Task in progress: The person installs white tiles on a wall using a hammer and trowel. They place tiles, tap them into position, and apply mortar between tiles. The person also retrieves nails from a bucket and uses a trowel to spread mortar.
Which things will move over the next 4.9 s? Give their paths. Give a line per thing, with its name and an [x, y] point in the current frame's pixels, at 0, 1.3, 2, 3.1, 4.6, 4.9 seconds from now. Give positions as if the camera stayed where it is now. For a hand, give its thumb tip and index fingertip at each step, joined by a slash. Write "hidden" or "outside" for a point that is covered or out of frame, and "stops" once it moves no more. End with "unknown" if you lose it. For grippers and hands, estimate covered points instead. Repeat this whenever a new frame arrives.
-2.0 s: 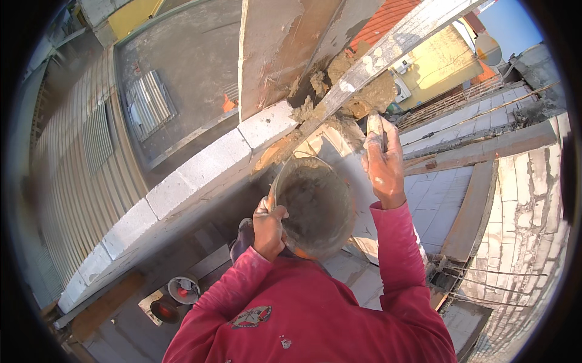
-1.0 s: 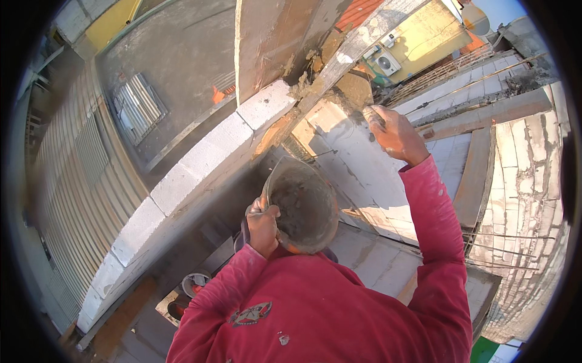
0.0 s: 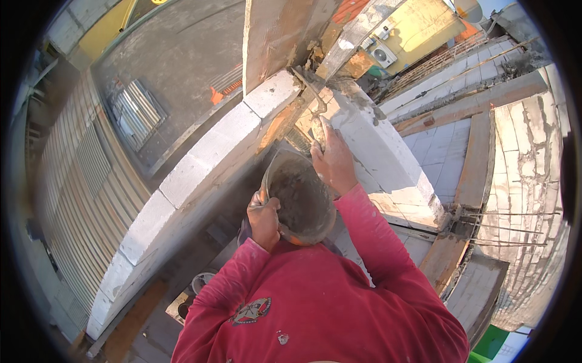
pointed metal trowel: [314, 95] [337, 199] [347, 202] [379, 148] [333, 167] [337, 173]
mortar-stained orange bucket: [298, 198] [322, 183] [331, 172] [315, 177] [323, 179] [316, 180]
left hand: [277, 202]/[274, 193] [318, 186]/[319, 175] [339, 179]/[340, 168] [283, 181]/[276, 170] [304, 185]/[304, 179] [311, 196]/[315, 177]
right hand: [316, 148]/[325, 121] [352, 214]/[351, 207] [369, 215]/[367, 204] [413, 184]/[392, 176] [351, 205]/[349, 197] [344, 208]/[347, 202]

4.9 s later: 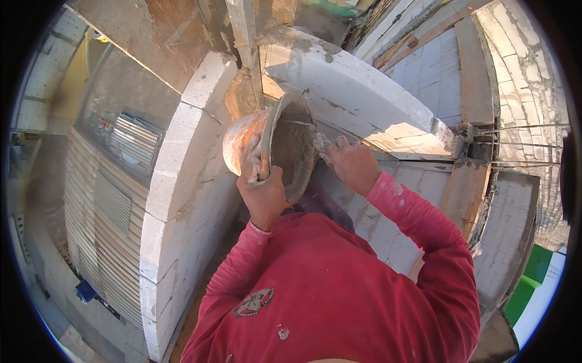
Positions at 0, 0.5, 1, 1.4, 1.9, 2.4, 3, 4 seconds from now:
pointed metal trowel: [309, 129] [287, 157] outside outside [301, 29] outside [269, 82] [270, 77]
mortar-stained orange bucket: [275, 147] [288, 128] [268, 166] [256, 181] [258, 181] [267, 164] [263, 189] [270, 190]
left hand: [276, 166]/[272, 145] [258, 154]/[252, 136] [242, 183]/[234, 180] [236, 198]/[231, 197] [237, 196]/[232, 196] [247, 177]/[244, 175] [246, 198]/[242, 194] [254, 202]/[252, 201]
right hand: [330, 164]/[332, 156] [332, 174]/[316, 178] [339, 24]/[332, 12] [358, 44]/[358, 31] [331, 57]/[330, 40] [369, 32]/[368, 17] [281, 84]/[284, 82] [276, 89]/[280, 88]

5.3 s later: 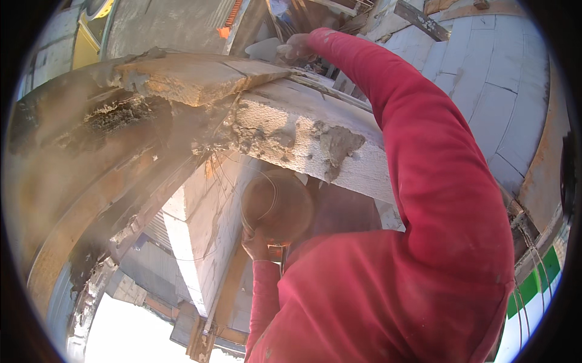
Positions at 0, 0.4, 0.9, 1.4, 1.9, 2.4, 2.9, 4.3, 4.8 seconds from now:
pointed metal trowel: [269, 51] outside hidden [242, 206] [254, 217] [257, 215] [260, 207] stops
mortar-stained orange bucket: [276, 207] [265, 211] [267, 219] [290, 237] [320, 224] [328, 209] [320, 197] hidden hidden
left hand: [257, 226]/[254, 219] [254, 234]/[252, 230] [275, 235]/[278, 232] [304, 243]/[311, 242] [326, 225]/[336, 227] [331, 207]/[335, 210] [326, 195]/[334, 198] [321, 183]/[323, 181] [320, 190]/[322, 188]
right hand: [289, 53]/[294, 52] [310, 14]/[315, 13] outside [269, 213]/[262, 205] [261, 217]/[256, 213] [266, 216]/[262, 213] [269, 203]/[267, 202] [266, 195]/[264, 193] [269, 197]/[264, 194]

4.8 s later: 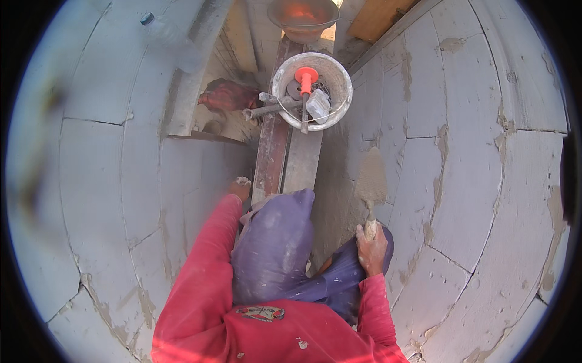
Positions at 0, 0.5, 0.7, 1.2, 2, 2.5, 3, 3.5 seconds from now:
pointed metal trowel: [371, 186] [374, 186] [376, 187] [377, 188] [374, 191] [367, 197] [358, 213] [326, 190]
bucket full of wet mortar: hidden hidden [245, 123] [245, 123] [242, 150] [226, 163] [222, 168] [306, 108]
left hand: [248, 183]/[246, 180] [246, 178]/[244, 176] [244, 169]/[242, 168] [247, 150]/[245, 150] [238, 148]/[236, 151] [220, 175]/[220, 183] [210, 204]/[215, 210] [269, 188]/[280, 197]
right hand: [359, 228]/[367, 225] [362, 228]/[370, 226] [363, 229]/[371, 228] [364, 229]/[373, 228] [363, 232]/[370, 232] [357, 240]/[364, 239] [357, 266]/[360, 263] [341, 231]/[347, 218]

